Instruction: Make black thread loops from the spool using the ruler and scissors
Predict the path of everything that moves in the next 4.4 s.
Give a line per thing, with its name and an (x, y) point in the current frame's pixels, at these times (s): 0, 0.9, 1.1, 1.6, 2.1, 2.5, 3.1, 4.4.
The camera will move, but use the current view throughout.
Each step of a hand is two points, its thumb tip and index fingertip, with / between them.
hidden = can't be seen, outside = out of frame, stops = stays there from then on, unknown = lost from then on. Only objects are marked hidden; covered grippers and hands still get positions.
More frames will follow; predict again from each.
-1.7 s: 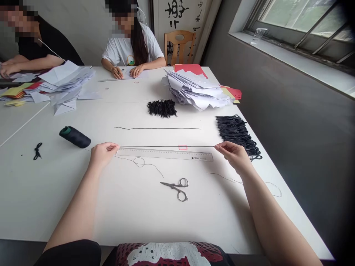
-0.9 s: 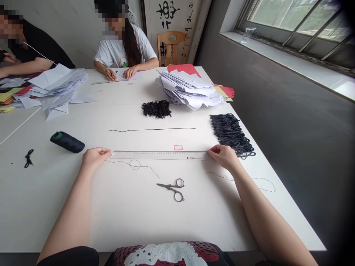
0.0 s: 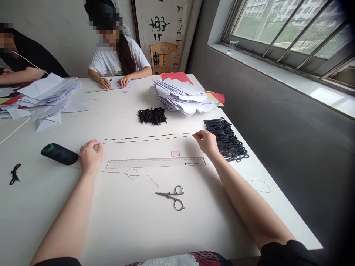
black thread bundle: (149, 140) (147, 138) (147, 138) (148, 138) (149, 138) (152, 140) (159, 140) (179, 131)
black thread bundle: (148, 136) (148, 136) (148, 136) (148, 136) (149, 136) (152, 140) (159, 140) hidden
left hand: (100, 144)/(101, 145) (103, 143)/(104, 144) (103, 142)/(104, 143) (98, 143)/(98, 137) (99, 142)/(99, 137) (147, 133)/(152, 132) (157, 136)/(157, 144) (158, 140)/(151, 150)
right hand: (195, 136)/(195, 137) (190, 140)/(189, 135) (189, 140)/(189, 135) (188, 139)/(190, 132) (157, 135)/(153, 137) (158, 139)/(158, 142) (162, 142)/(164, 147) (196, 119)/(194, 134)

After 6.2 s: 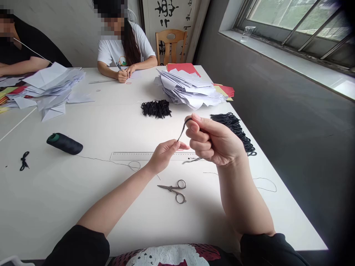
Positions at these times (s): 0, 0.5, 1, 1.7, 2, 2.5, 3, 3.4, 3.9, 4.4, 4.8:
black thread bundle: (186, 120) (181, 123) (185, 128) (185, 131) (186, 132) (188, 127) (161, 146) (163, 140) (160, 142) (164, 140) (161, 136)
left hand: (182, 141)/(187, 150) (187, 149)/(194, 153) (186, 150)/(191, 157) (185, 150)/(183, 159) (180, 147)/(182, 156) (172, 136)/(168, 144) (161, 138)/(159, 146) (158, 136)/(153, 145) (153, 150)/(150, 153) (168, 139)/(166, 144) (164, 133)/(165, 130)
right hand: (192, 113)/(196, 129) (184, 111)/(186, 120) (191, 107)/(193, 116) (195, 103)/(196, 113) (197, 102)/(199, 112) (205, 103)/(211, 118) (170, 126)/(164, 127) (159, 141)/(160, 144) (172, 136)/(176, 141) (169, 137)/(172, 143) (168, 134)/(169, 138)

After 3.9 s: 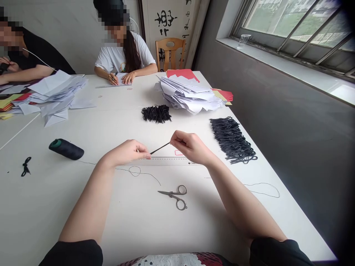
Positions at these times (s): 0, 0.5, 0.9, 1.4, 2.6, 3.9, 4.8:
black thread bundle: (160, 148) (164, 146) (161, 142) (165, 143) (162, 139) (165, 142) (166, 143)
left hand: (153, 155)/(150, 158) (168, 145)/(166, 149) (164, 139)/(165, 136) (164, 145)/(168, 145) (162, 135)/(161, 141) (164, 138)/(166, 141) (165, 142)/(168, 143)
right hand: (172, 142)/(175, 147) (169, 143)/(172, 148) (168, 139)/(169, 144) (167, 143)/(166, 146) (168, 141)/(166, 147) (167, 141)/(164, 142) (170, 142)/(168, 144)

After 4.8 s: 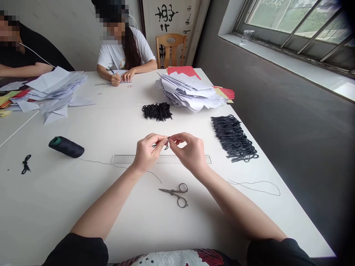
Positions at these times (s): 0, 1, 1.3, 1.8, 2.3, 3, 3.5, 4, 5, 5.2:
black thread bundle: (168, 141) (166, 140) (164, 142) (167, 140) (170, 142) (173, 150) (175, 151) (234, 130) (247, 133) (250, 130)
left hand: (166, 140)/(169, 141) (162, 140)/(164, 144) (165, 139)/(164, 145) (168, 139)/(165, 145) (166, 143)/(165, 148) (177, 152)/(175, 154) (180, 154)/(177, 157) (179, 167)/(183, 151) (179, 162)/(180, 149) (179, 161)/(180, 150)
right hand: (171, 140)/(170, 142) (169, 141)/(170, 144) (166, 137)/(169, 141) (172, 131)/(173, 137) (177, 130)/(180, 137) (179, 133)/(177, 138) (179, 142)/(181, 145) (233, 126)/(235, 125) (254, 133)/(251, 129) (259, 130)/(257, 125)

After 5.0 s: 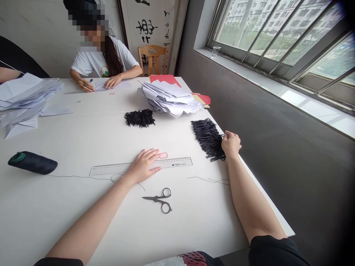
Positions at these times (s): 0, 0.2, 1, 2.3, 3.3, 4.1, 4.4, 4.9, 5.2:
black thread bundle: (221, 135) (222, 132) (208, 124) (167, 152) (168, 185) (174, 195) (177, 195) (170, 204) (170, 204)
left hand: (161, 167)/(162, 155) (161, 166)/(162, 155) (161, 166)/(162, 154) (173, 158)/(173, 161) (164, 203)/(172, 204) (168, 210)/(176, 211) (170, 207)/(174, 209) (160, 206)/(167, 207) (160, 205)/(168, 208)
right hand: (226, 134)/(224, 132) (228, 132)/(227, 127) (206, 122)/(207, 121) (166, 152)/(166, 149) unknown

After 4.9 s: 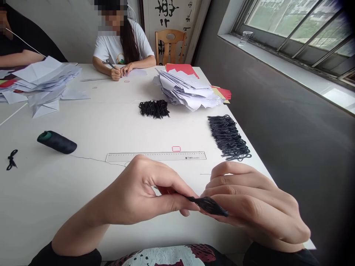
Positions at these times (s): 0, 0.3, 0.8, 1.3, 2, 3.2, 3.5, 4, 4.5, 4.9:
black thread bundle: (209, 205) (208, 205) (207, 195) (209, 203) (209, 208) (206, 224) (207, 228) (202, 234) (196, 223) (191, 220)
left hand: (194, 204)/(203, 207) (196, 204)/(206, 208) (197, 200)/(203, 206) (198, 207)/(205, 211) (194, 205)/(204, 209) (195, 208)/(205, 214) (189, 207)/(202, 216) (186, 204)/(201, 217) stops
right hand: (213, 206)/(207, 206) (214, 205)/(206, 205) (202, 195)/(209, 202) (209, 202)/(208, 205) (215, 204)/(211, 207) (214, 212)/(214, 214) (212, 211)/(212, 212) (212, 212)/(212, 214) (213, 209)/(210, 215) (211, 213)/(214, 213)

